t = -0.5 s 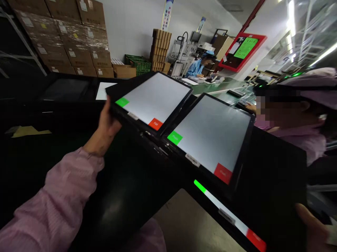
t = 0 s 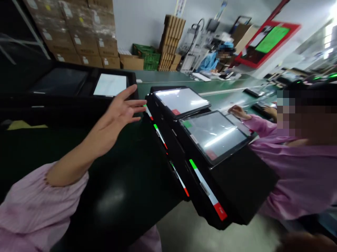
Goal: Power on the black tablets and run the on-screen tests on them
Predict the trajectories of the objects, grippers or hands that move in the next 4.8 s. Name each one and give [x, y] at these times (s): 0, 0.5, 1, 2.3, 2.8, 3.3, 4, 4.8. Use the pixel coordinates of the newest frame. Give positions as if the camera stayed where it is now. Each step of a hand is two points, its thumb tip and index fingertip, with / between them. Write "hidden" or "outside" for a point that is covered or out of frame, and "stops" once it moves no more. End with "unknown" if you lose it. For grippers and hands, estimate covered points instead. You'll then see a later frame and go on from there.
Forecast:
black tray with three tablets: hidden hidden hidden hidden hidden [71, 207] [88, 197] [92, 194]
left hand: [133, 112]/[135, 92] [32, 216]/[41, 208] [21, 232]/[30, 232] unknown

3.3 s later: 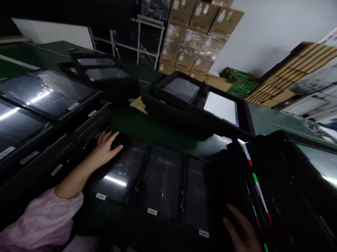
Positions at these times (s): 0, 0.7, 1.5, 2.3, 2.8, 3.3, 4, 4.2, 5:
black tray with three tablets: [161, 182] [162, 180] [163, 178] [159, 178] [159, 178] [159, 178] [164, 166] stops
left hand: [124, 144]/[119, 133] [150, 143]/[148, 141] [156, 142]/[156, 139] [185, 157]/[184, 150] [185, 154]/[182, 151] [143, 139]/[139, 131] [118, 142]/[119, 134] [116, 145]/[118, 136] [119, 147]/[118, 138]
right hand: [226, 213]/[229, 202] [214, 176]/[220, 178] [217, 177]/[221, 176] [221, 179]/[221, 175] [222, 181]/[219, 178] [226, 185]/[219, 190] [218, 178]/[219, 177] [178, 184]/[172, 178] [205, 183]/[201, 177]

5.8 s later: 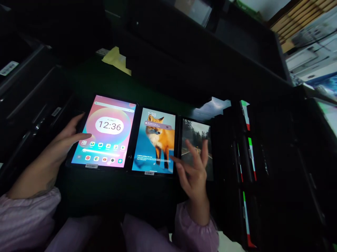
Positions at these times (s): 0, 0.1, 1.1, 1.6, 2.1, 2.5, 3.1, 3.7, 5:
left hand: [94, 133]/[85, 112] [94, 133]/[86, 112] [93, 138]/[85, 115] [100, 147]/[79, 116] [104, 157]/[82, 121] [100, 149]/[78, 117] [94, 136]/[82, 119] [94, 136]/[84, 119] [91, 133]/[77, 115]
right hand: [178, 163]/[170, 157] [166, 164]/[158, 160] [161, 173]/[152, 172] [167, 172]/[156, 172] [168, 172]/[157, 171] [166, 174]/[154, 173] [168, 171]/[157, 171] [164, 171]/[153, 175] [212, 170]/[202, 165]

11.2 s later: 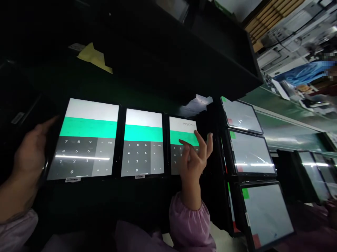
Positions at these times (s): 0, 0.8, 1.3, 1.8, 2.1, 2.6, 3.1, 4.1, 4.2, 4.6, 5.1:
left hand: [45, 124]/[59, 114] [43, 127]/[60, 119] [47, 129]/[62, 120] [48, 129]/[61, 120] [50, 129]/[60, 120] [51, 130]/[62, 121] [55, 138]/[69, 130] [74, 149]/[70, 128] [75, 150]/[70, 128] [68, 146]/[70, 128] [67, 145]/[69, 128]
right hand: [187, 146]/[179, 140] [161, 142]/[154, 136] [141, 153]/[132, 148] [163, 143]/[158, 135] [157, 144]/[152, 136] [156, 142]/[150, 135] [107, 144]/[103, 138] [91, 158]/[83, 152] [103, 149]/[97, 146] [108, 145]/[104, 139] [113, 143]/[109, 138]

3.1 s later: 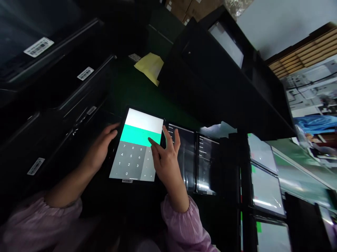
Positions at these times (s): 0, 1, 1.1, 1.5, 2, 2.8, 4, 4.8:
left hand: [115, 129]/[120, 124] [127, 142]/[122, 122] [127, 143]/[121, 122] [124, 139]/[121, 122] [123, 138]/[121, 122] [129, 122]/[126, 108] [125, 115]/[127, 104] [126, 117]/[126, 103]
right hand: [156, 146]/[150, 139] [144, 155]/[136, 148] [156, 150]/[147, 145] [156, 147]/[150, 140] [162, 146]/[154, 140] [217, 151]/[208, 144] [218, 152]/[207, 146] [216, 156]/[205, 161]

